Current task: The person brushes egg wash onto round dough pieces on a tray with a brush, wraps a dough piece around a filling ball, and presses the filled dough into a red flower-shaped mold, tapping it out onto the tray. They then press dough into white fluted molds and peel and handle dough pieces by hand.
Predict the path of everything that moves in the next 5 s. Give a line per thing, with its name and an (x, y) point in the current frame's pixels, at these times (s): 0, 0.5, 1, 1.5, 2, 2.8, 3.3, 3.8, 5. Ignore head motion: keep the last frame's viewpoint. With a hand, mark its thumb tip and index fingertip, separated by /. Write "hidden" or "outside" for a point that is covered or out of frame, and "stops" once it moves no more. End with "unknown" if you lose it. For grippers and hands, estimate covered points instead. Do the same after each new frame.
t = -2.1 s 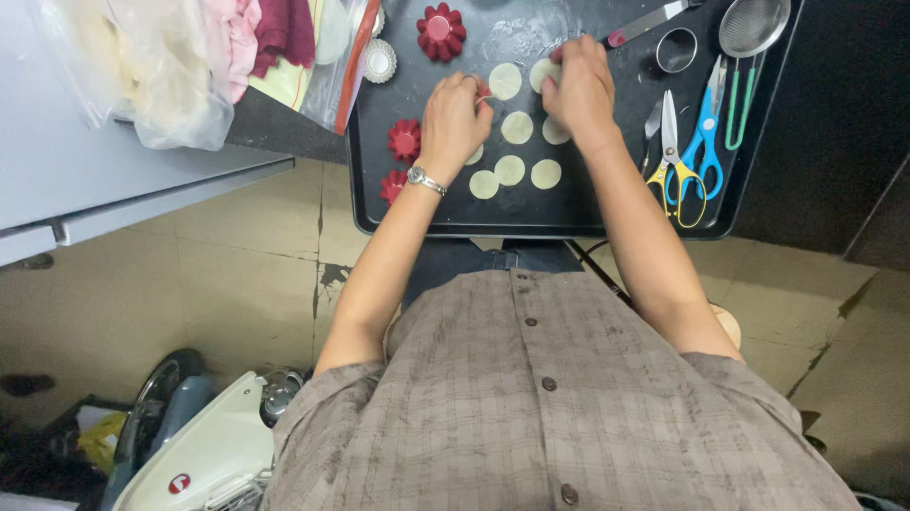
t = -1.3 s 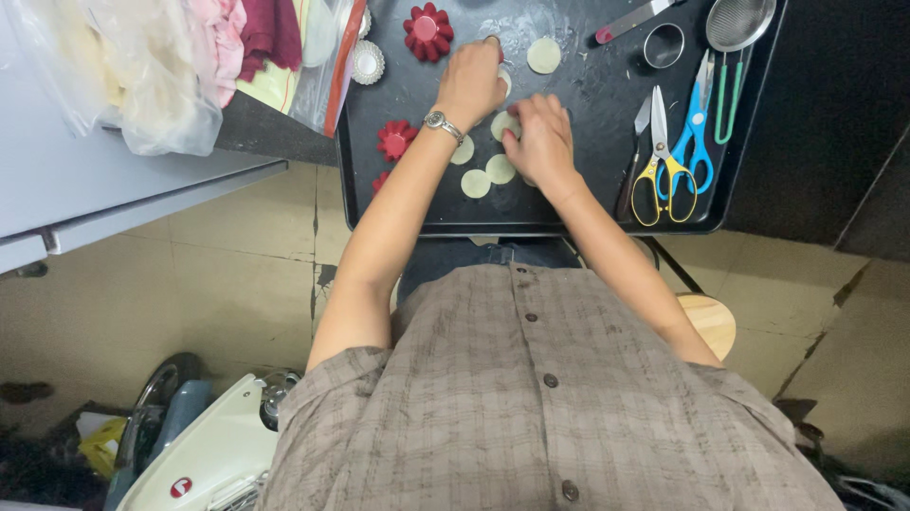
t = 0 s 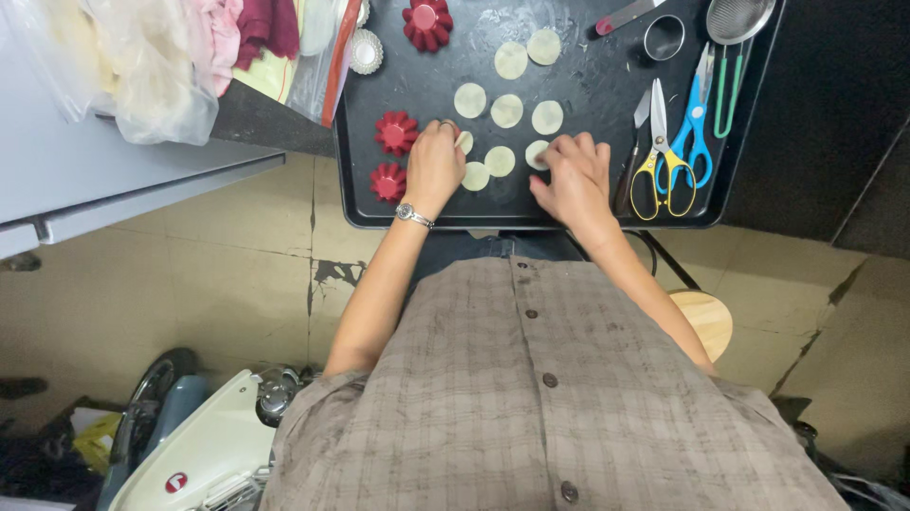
steel bowl of egg wash: hidden hidden hidden hidden outside (444, 102) (393, 103) (388, 108) (371, 116)
long black brush: hidden hidden hidden hidden hidden (557, 106) (629, 105) (639, 74) (631, 188)
left hand: (457, 145)/(454, 134) (474, 185)/(467, 166) (478, 198)/(477, 185) (479, 189)/(473, 178) (482, 120)/(480, 112) (403, 152)/(405, 161) (361, 157)/(363, 165) (358, 161)/(361, 168) (344, 171)/(347, 178)
right hand: (537, 183)/(542, 167) (498, 164)/(495, 144) (573, 90)/(576, 88) unknown

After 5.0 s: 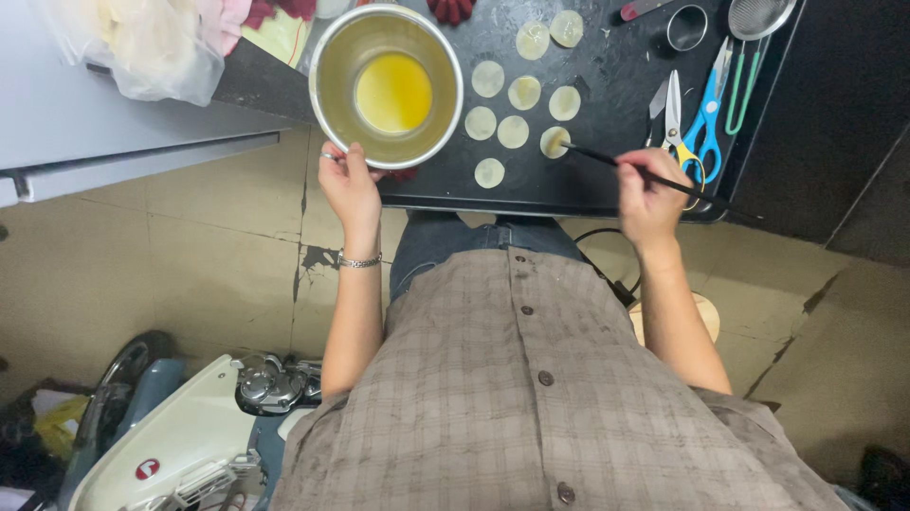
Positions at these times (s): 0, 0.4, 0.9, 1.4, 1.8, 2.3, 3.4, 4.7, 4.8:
steel bowl of egg wash: (385, 87) (381, 92) (369, 95) (367, 96) (369, 96) (370, 92) (358, 95) (383, 92) (392, 88)
long black brush: (648, 175) (598, 166) (574, 159) (556, 204) (576, 202) (562, 187) (582, 90) (706, 45) (695, 36)
left hand: (353, 143)/(356, 151) (350, 146)/(352, 152) (342, 151)/(344, 158) (339, 153)/(341, 160) (341, 151)/(343, 159) (343, 149)/(343, 157) (335, 155)/(337, 161) (355, 149)/(358, 156) (361, 146)/(364, 152)
right hand: (616, 161)/(613, 159) (588, 156)/(586, 154) (549, 142)/(546, 140) (553, 190)/(551, 188) (560, 193)/(558, 191) (555, 175)/(559, 175) (561, 77)/(565, 80) (681, 21)/(671, 37) (679, 21)/(668, 36)

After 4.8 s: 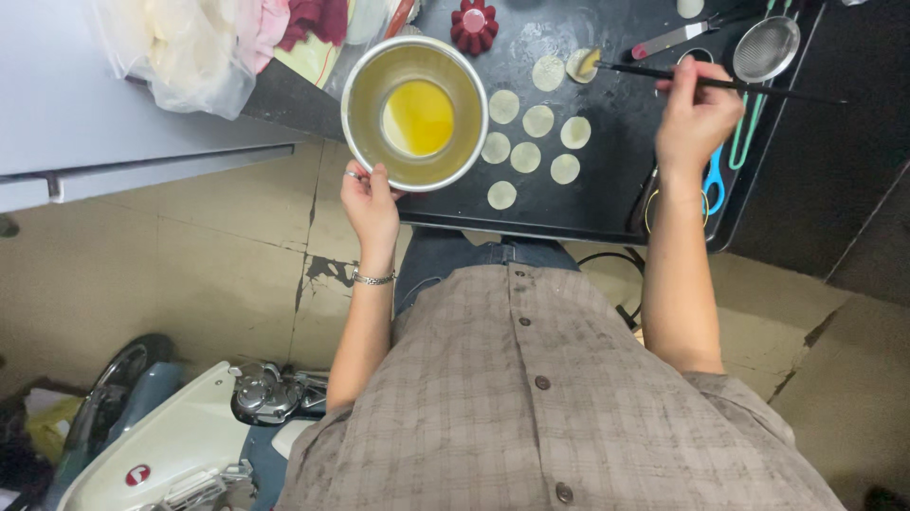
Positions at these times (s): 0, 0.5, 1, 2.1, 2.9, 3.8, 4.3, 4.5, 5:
steel bowl of egg wash: (415, 112) (580, 107) (803, 179) (847, 164) stops
long black brush: (704, 81) (713, 132) (841, 199) (850, 180) stops
red flower-shaped mold: hidden (430, 127) (430, 127) (443, 121) (510, 117) (523, 123) (522, 127) (522, 128) (515, 132)
round dough piece: (547, 72) (547, 72) (547, 72) (547, 72) (518, 136) (530, 145) (531, 150) (531, 153) (523, 156)
left hand: (379, 163)/(382, 169) (513, 138)/(502, 148) (668, 169)/(665, 161) (462, 124)/(443, 115) (479, 124)/(495, 120) (492, 132)/(509, 125) (491, 138)/(507, 131) (489, 141)/(505, 133) (482, 142)/(501, 135)
right hand: (687, 62)/(676, 75) (681, 131)/(680, 127) (814, 233)/(814, 233) (600, 111)/(607, 95) (539, 133)/(546, 134) (528, 141)/(541, 99) (524, 153)/(539, 107) (531, 151)/(538, 108) (527, 157)/(535, 111)

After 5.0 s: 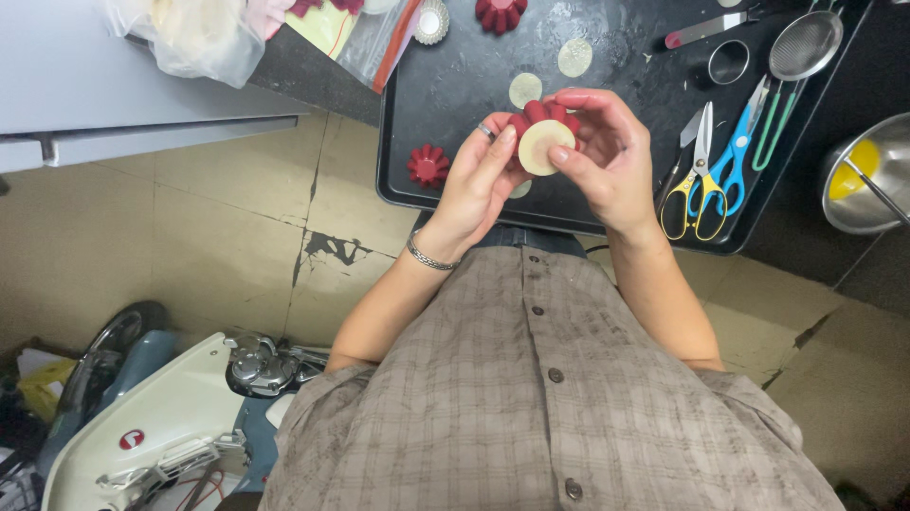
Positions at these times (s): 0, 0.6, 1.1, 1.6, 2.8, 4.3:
red flower-shaped mold: (542, 122) (540, 124) (520, 126) (432, 125) (484, 104) hidden
red flower-shaped mold: (500, 10) (500, 10) (500, 10) (497, 1) (513, 115) (420, 113)
round dough piece: (546, 148) (546, 149) (526, 146) (439, 140) hidden hidden
left hand: (504, 130)/(524, 124) (503, 132)/(523, 123) (481, 133)/(499, 126) (404, 137)/(422, 129) (469, 110)/(486, 104) (445, 168)/(408, 125)
right hand: (552, 150)/(563, 100) (558, 150)/(563, 103) (560, 118)/(560, 80) (500, 32)/outside (507, 151)/(527, 86) (573, 61)/(592, 50)

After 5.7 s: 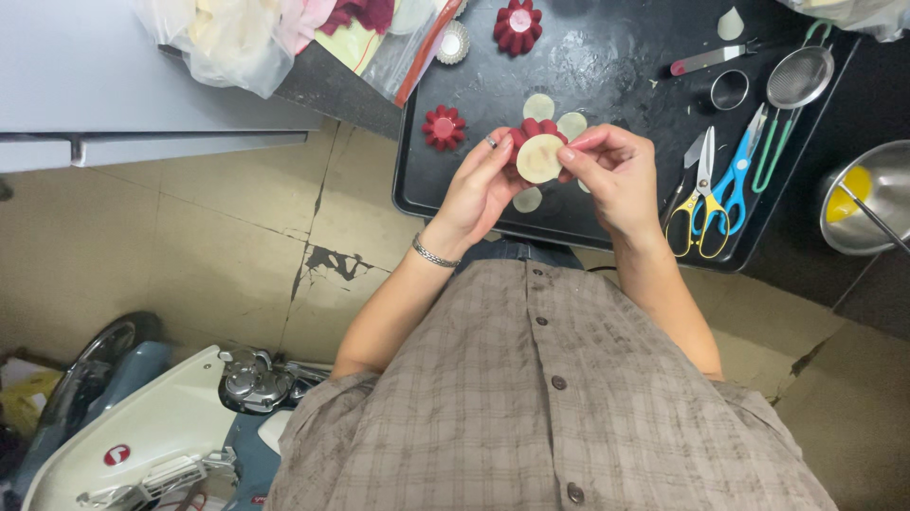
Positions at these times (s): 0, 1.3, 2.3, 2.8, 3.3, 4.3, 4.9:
red flower-shaped mold: (535, 139) (542, 141) (486, 136) (488, 127) (501, 125) (510, 147) (553, 215)
red flower-shaped mold: (518, 26) (518, 26) (509, 29) (550, 15) (619, 73) (534, 154) (554, 233)
round dough piece: (540, 158) (548, 165) (489, 153) (492, 145) (504, 142) hidden hidden
left hand: (503, 140)/(525, 135) (507, 146)/(528, 142) (495, 152)/(486, 131) (494, 146)/(487, 123) (508, 142)/(500, 123) (517, 170)/(519, 144) (548, 256)/(538, 222)
right hand: (565, 152)/(569, 145) (557, 161)/(567, 131) (504, 56)/(509, 4) (527, 44)/outside (631, 90)/(634, 41) (525, 187)/(547, 137) (559, 255)/(569, 217)

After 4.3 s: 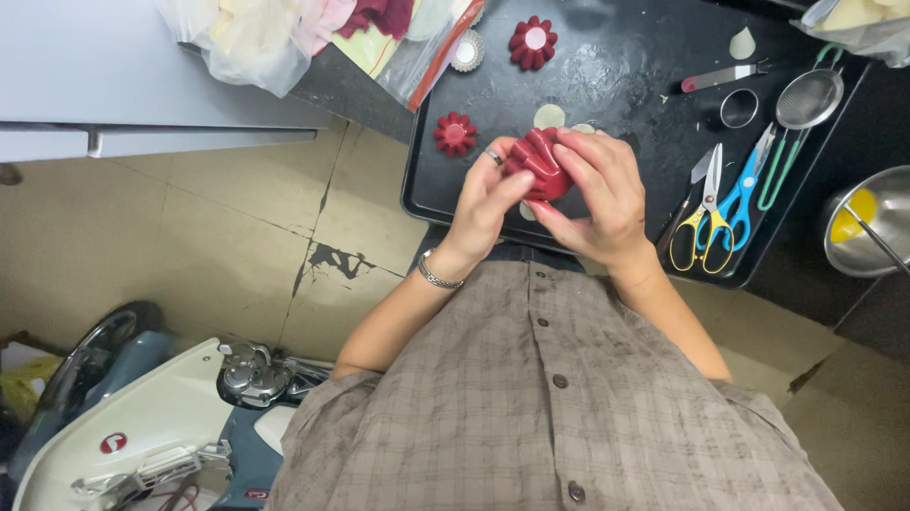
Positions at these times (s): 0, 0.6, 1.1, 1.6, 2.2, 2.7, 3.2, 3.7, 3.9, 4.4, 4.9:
red flower-shaped mold: (520, 156) (559, 225) (525, 188) (527, 177) (517, 160) (523, 159) (531, 159) (538, 162) (538, 158) (553, 168) (541, 181)
red flower-shaped mold: (545, 165) (561, 242) (538, 199) (549, 187) (608, 174) (582, 190) (612, 187) (689, 180) (696, 188) (625, 208) (570, 192)
small yellow fluted pastry shell: hidden hidden hidden hidden (519, 179) (544, 172) (605, 166) (664, 161) (672, 163) (700, 172) (700, 172)
round dough piece: hidden hidden hidden hidden hidden hidden (538, 178) (538, 178) (536, 176) (563, 186) hidden
left hand: (526, 179)/(530, 153) (553, 265)/(545, 230) (532, 229)/(527, 198) (515, 175)/(526, 177) (488, 165)/(499, 164) (518, 176)/(518, 168) (511, 172)/(514, 170) (508, 170)/(515, 165) (518, 175)/(521, 160) (523, 169)/(538, 167) (527, 178)/(546, 176)
right hand: (533, 196)/(558, 148) (564, 264)/(576, 227) (535, 240)/(558, 175) (534, 215)/(553, 162) (625, 189)/(608, 145) (533, 199)/(559, 154) (620, 184)/(588, 159) (674, 166)/(673, 160) (723, 173)/(697, 165) (584, 226)/(630, 173) (543, 218)/(569, 167)

